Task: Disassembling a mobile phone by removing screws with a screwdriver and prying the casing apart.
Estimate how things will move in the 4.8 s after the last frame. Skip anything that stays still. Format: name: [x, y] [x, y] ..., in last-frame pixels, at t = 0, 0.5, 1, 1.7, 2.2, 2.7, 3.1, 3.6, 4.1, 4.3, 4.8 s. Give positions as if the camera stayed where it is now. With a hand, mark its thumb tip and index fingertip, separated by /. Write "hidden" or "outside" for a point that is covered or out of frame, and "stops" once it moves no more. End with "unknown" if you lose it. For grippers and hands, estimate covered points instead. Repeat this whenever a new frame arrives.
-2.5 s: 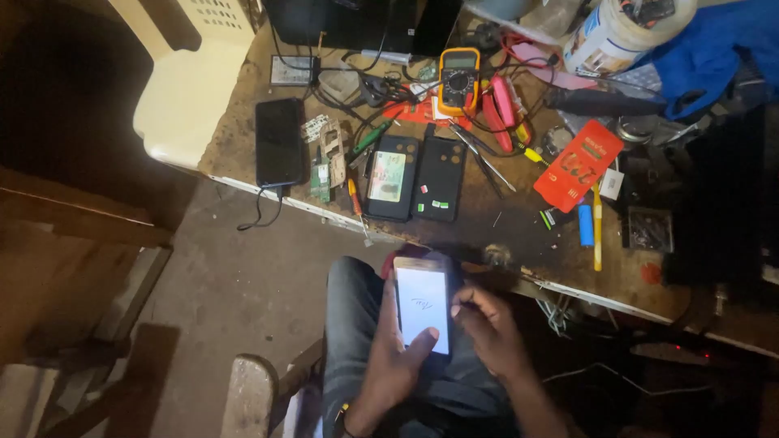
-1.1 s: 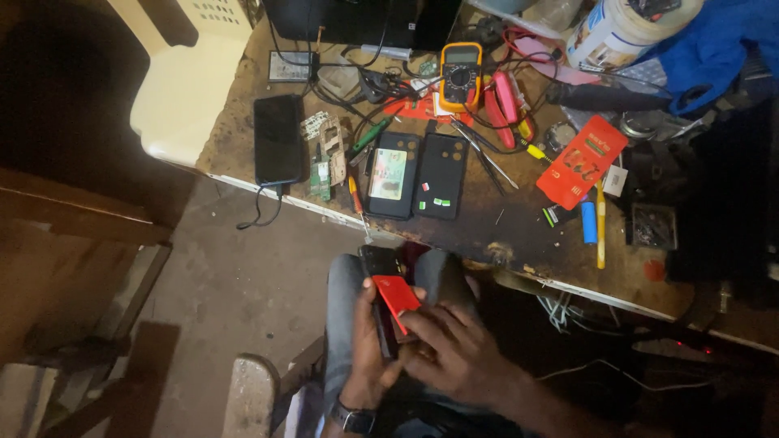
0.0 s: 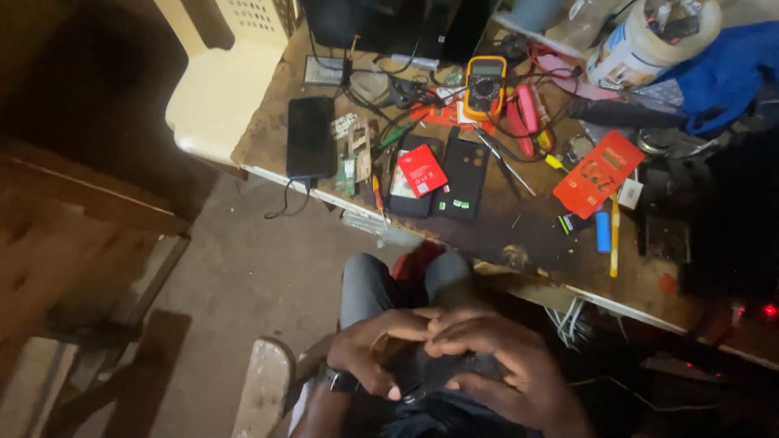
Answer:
black smartphone: [436, 375] [434, 398] [436, 392] [426, 346] [414, 356] [417, 335] [399, 334] [401, 335] [402, 332] [406, 335] [418, 351]
green screwdriver: [394, 136] [394, 136] [394, 136] [394, 136] [394, 136] [394, 136] [394, 136] [394, 136] [414, 127] [446, 139] [475, 278]
left hand: [396, 399]/[458, 358] [403, 419]/[459, 380] [409, 410]/[467, 374] [406, 352]/[445, 287] [396, 348]/[428, 300] [394, 313]/[424, 271] [374, 316]/[427, 310] [376, 318]/[401, 280] [376, 309]/[403, 272] [382, 312]/[411, 273] [384, 307]/[430, 289]
right hand: [445, 380]/[436, 351] [469, 415]/[459, 396] [467, 395]/[468, 389] [502, 269]/[497, 258] [577, 190]/[570, 184] [596, 237]/[584, 231] [452, 183]/[438, 177] [422, 128]/[400, 124] [436, 139]/[435, 136] [454, 151]/[461, 142] [486, 293]/[466, 278]

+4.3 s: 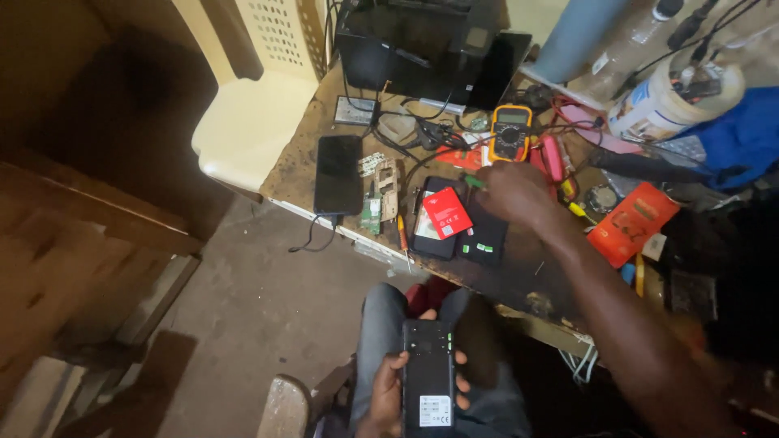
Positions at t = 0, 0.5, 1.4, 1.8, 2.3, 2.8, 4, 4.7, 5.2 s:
black smartphone: [428, 378] [442, 397] [442, 430] [441, 418] [446, 400] [437, 377] [427, 364] [431, 370] [441, 379]
green screwdriver: [472, 181] [512, 332] [577, 385] [482, 366] [490, 353] [520, 280] [489, 178] [496, 250] [490, 339]
left hand: [406, 353]/[433, 312] [409, 349]/[454, 332] [407, 372]/[457, 348] [411, 365]/[455, 356] [417, 351]/[458, 341] [399, 332]/[440, 321] [391, 322]/[431, 311] [391, 328]/[454, 333] [403, 349]/[428, 336]
right hand: [477, 192]/[484, 183] [520, 346]/[495, 326] [555, 380]/[568, 354] [468, 373]/[467, 382] [473, 357]/[480, 374] [501, 275]/[503, 293] [489, 186]/[492, 170] [483, 246]/[480, 254] [465, 346]/[474, 354]

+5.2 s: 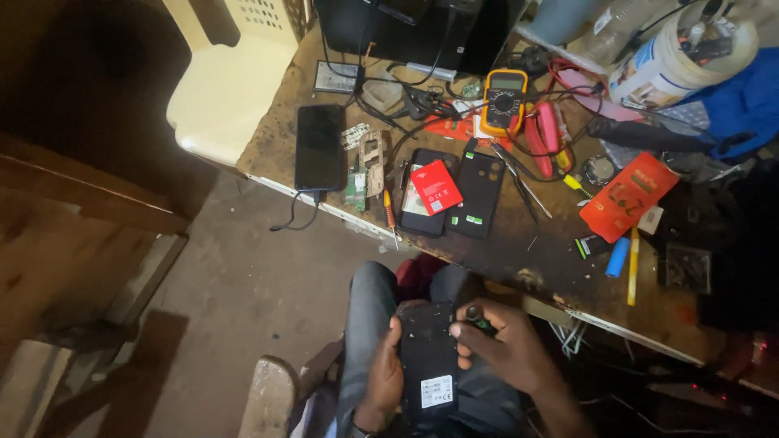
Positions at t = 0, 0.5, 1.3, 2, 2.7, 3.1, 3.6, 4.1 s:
black smartphone: [430, 358] [432, 361] [420, 354] [416, 356] [437, 381] [437, 386] [445, 386] [450, 384]
green screwdriver: [478, 320] [489, 328] [487, 154] [513, 183] [532, 389] [528, 391] [489, 377] [477, 361]
left hand: [392, 329]/[417, 315] [394, 316]/[456, 328] [380, 315]/[444, 317] [374, 314]/[438, 314] [397, 328]/[475, 342] [397, 333]/[475, 349] [413, 339]/[456, 316] [426, 339]/[466, 324]
right hand: [453, 327]/[462, 335] [461, 329]/[460, 333] [481, 159]/[496, 147] [501, 185]/[524, 214] [541, 398]/[553, 381] [538, 403]/[549, 381] [497, 394]/[508, 375] [490, 371]/[495, 364]

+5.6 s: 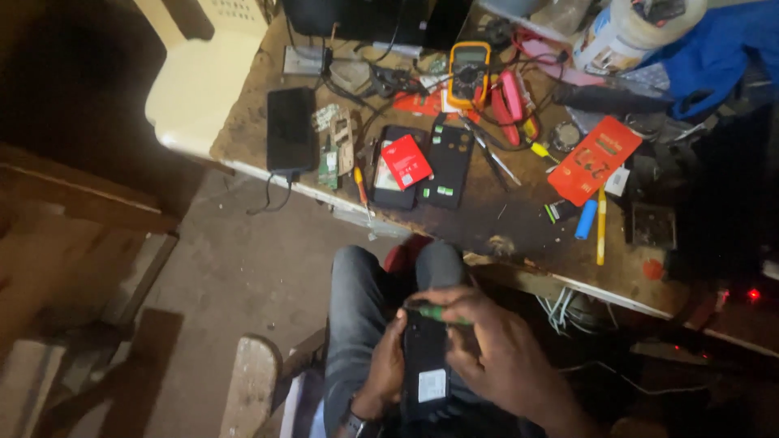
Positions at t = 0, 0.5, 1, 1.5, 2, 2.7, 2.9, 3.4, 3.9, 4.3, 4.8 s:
black smartphone: [426, 359] [428, 356] [426, 300] [442, 251] [441, 249] [436, 292] [437, 292] [452, 286] stops
green screwdriver: [438, 314] [451, 312] [500, 241] [479, 211] [496, 220] [503, 258] [501, 257] [509, 247] [493, 236] [496, 222] [482, 230]
left hand: [405, 328]/[412, 309] [404, 309]/[440, 298] [395, 256]/[432, 234] [418, 208]/[452, 204] [412, 212]/[457, 208] [406, 250]/[457, 240] [409, 251]/[458, 242] [428, 247]/[471, 241] [427, 239]/[478, 254] [426, 236]/[477, 251] [428, 237]/[470, 248]
right hand: [453, 337]/[442, 319] [456, 324]/[462, 311] [496, 247]/[509, 243] [477, 224]/[484, 219] [494, 226]/[504, 217] [500, 262]/[517, 249] [501, 262]/[515, 250] [503, 243]/[521, 241] [485, 238]/[492, 220] [483, 226]/[504, 228] [480, 236]/[486, 219]

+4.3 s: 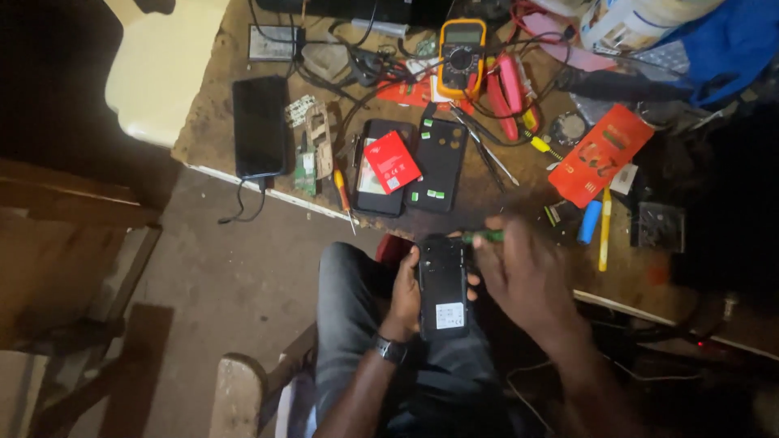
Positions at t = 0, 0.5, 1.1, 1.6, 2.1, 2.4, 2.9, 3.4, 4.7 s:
black smartphone: [443, 288] [442, 292] [443, 292] [443, 293] [434, 290] [432, 268] [433, 261] [433, 272] [438, 281]
green screwdriver: [487, 236] [472, 246] [489, 247] [490, 244] [490, 224] [475, 215] [495, 222] [498, 230] [497, 231]
left hand: [413, 243]/[468, 258] [414, 245]/[460, 256] [414, 251]/[466, 246] [413, 252]/[467, 256] [398, 245]/[459, 239] [394, 228]/[444, 207] [401, 223]/[442, 202] [404, 238]/[449, 218] [412, 245]/[454, 230]
right hand: [473, 241]/[496, 242] [470, 252]/[476, 233] [483, 246]/[489, 235] [484, 237]/[490, 233] [489, 220]/[498, 214] [468, 211]/[475, 206] [493, 223]/[506, 215] [498, 234]/[508, 227] [487, 240]/[501, 223]

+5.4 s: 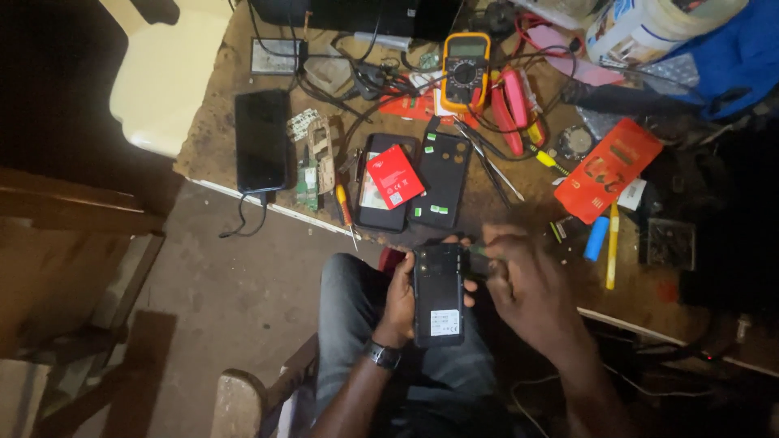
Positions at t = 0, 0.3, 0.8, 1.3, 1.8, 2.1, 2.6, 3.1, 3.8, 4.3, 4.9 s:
black smartphone: [439, 294] [438, 292] [439, 292] [439, 292] [432, 281] [432, 270] [437, 283] stops
green screwdriver: [486, 252] [486, 249] [491, 249] [493, 249] [479, 218] [482, 226] [489, 256] [492, 263] [485, 257] [478, 258] [487, 257]
left hand: [409, 252]/[455, 236] [411, 254]/[455, 240] [412, 253]/[456, 237] [407, 254]/[454, 238] [398, 243]/[443, 219] [395, 231]/[443, 209] [406, 240]/[456, 226] [414, 246]/[459, 234] [412, 240]/[462, 254] [408, 247]/[464, 250] [409, 245]/[467, 248]
right hand: [484, 255]/[480, 244] [483, 257]/[482, 244] [487, 255]/[494, 251] [497, 261]/[504, 257] [483, 223]/[489, 228] [481, 229]/[489, 236] [493, 263]/[511, 261] [488, 263]/[500, 260] [471, 265]/[478, 244] [496, 282]/[486, 264] [487, 267]/[499, 251]

